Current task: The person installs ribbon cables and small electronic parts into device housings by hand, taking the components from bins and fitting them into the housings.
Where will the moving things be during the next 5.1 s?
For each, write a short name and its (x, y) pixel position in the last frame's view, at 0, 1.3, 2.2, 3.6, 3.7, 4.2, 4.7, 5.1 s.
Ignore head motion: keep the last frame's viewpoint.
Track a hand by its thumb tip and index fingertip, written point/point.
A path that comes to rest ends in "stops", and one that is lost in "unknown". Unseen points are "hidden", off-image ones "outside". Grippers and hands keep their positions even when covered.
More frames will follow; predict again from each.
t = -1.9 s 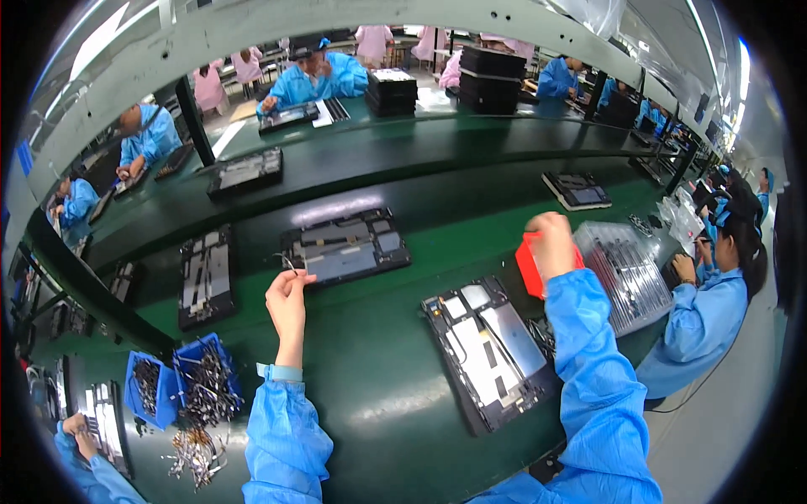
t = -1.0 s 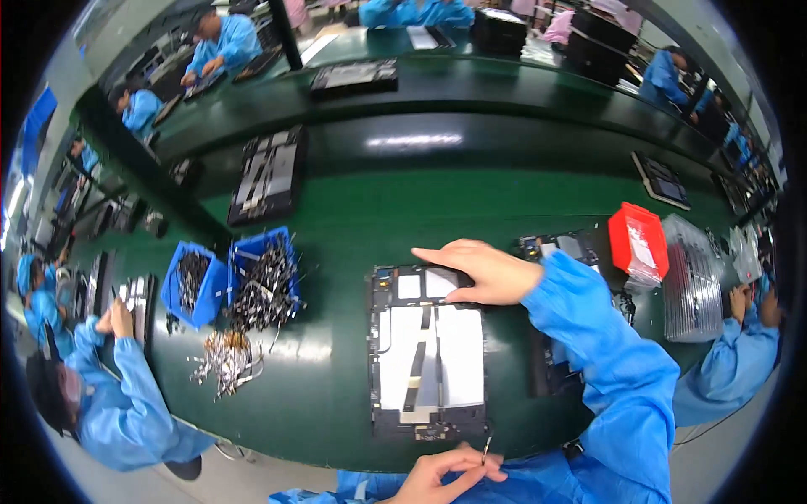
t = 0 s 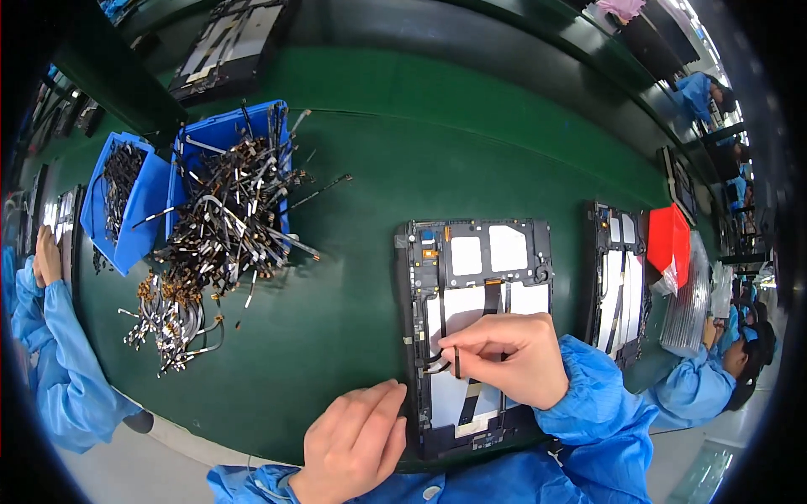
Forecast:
black tablet housing with silver panels: (477, 330) (477, 330) (477, 330) (477, 330) (477, 330) (460, 206) (438, 37) (431, 30)
thin black ribbon cable: (444, 363) (435, 351) (437, 350) (440, 339) (430, 335) hidden hidden hidden
left hand: (393, 417)/(401, 387) (438, 402)/(437, 394) (438, 393)/(427, 401) (437, 394)/(430, 395) (432, 402)/(424, 400) (146, 170)/(152, 162) (238, 166)/(236, 160) (194, 146)/(189, 144)
right hand: (455, 356)/(444, 341) (453, 342)/(454, 321) (459, 339)/(451, 330) (448, 299)/(460, 268) (447, 346)/(444, 319) (465, 326)/(455, 242) (431, 102)/(445, 44) (430, 94)/(431, 46)

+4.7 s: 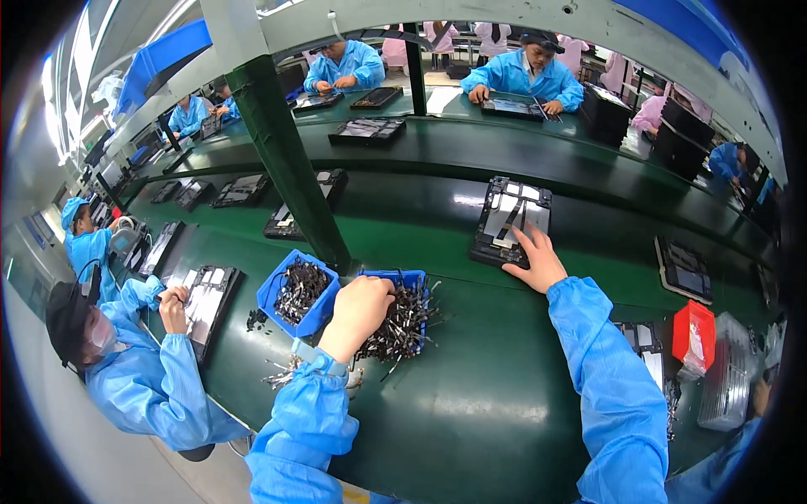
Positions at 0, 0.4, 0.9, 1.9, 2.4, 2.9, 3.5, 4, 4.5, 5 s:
black tablet housing with silver panels: (683, 268) (683, 268) (683, 268) (683, 268) (683, 268) (683, 268) (683, 268) (640, 263) (554, 376) (532, 401)
thin black ribbon cable: hidden (386, 278) (416, 295) (570, 406) (566, 428) (524, 474) (541, 331) (634, 259) (548, 499) (494, 487)
left hand: (391, 299)/(389, 295) (378, 282)/(373, 280) (396, 293)/(395, 286) (529, 449)/(535, 439) (544, 461)/(553, 446) (511, 482)/(523, 474) (537, 355)/(539, 348) (631, 265)/(633, 267) outside (483, 495)/(487, 488)
right hand: (507, 269)/(515, 227) (507, 264)/(506, 231) (439, 310)/(432, 288) (548, 453)/(556, 429) (569, 452)/(579, 433) (616, 429)/(615, 417) (710, 315)/(703, 311) (658, 271)/(672, 251) (598, 320)/(582, 276) (548, 470)/(535, 443)

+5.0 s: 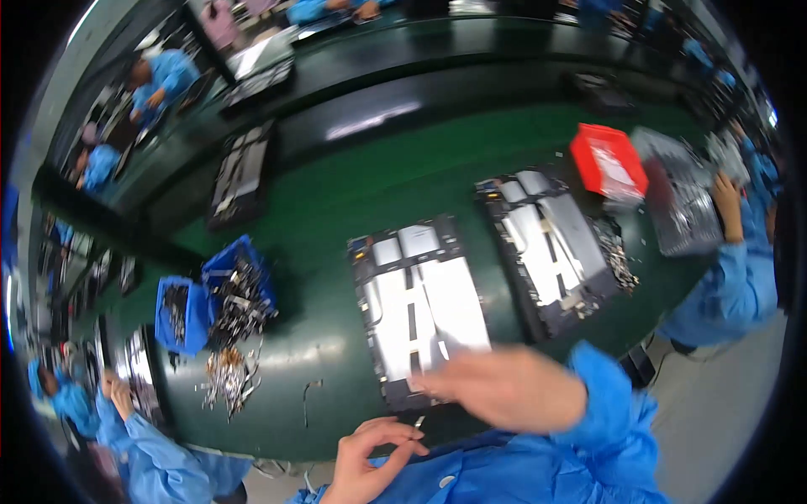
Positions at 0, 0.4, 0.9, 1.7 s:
thin black ribbon cable: (417, 425) (420, 451) (408, 401) (389, 319)
left hand: (407, 439)/(411, 428) (413, 466)/(417, 442) (337, 377)/(310, 338) (362, 382)/(363, 357)
right hand: (463, 393)/(419, 372) (434, 440)/(410, 432) (381, 477)/(377, 471) (388, 312)/(388, 311)

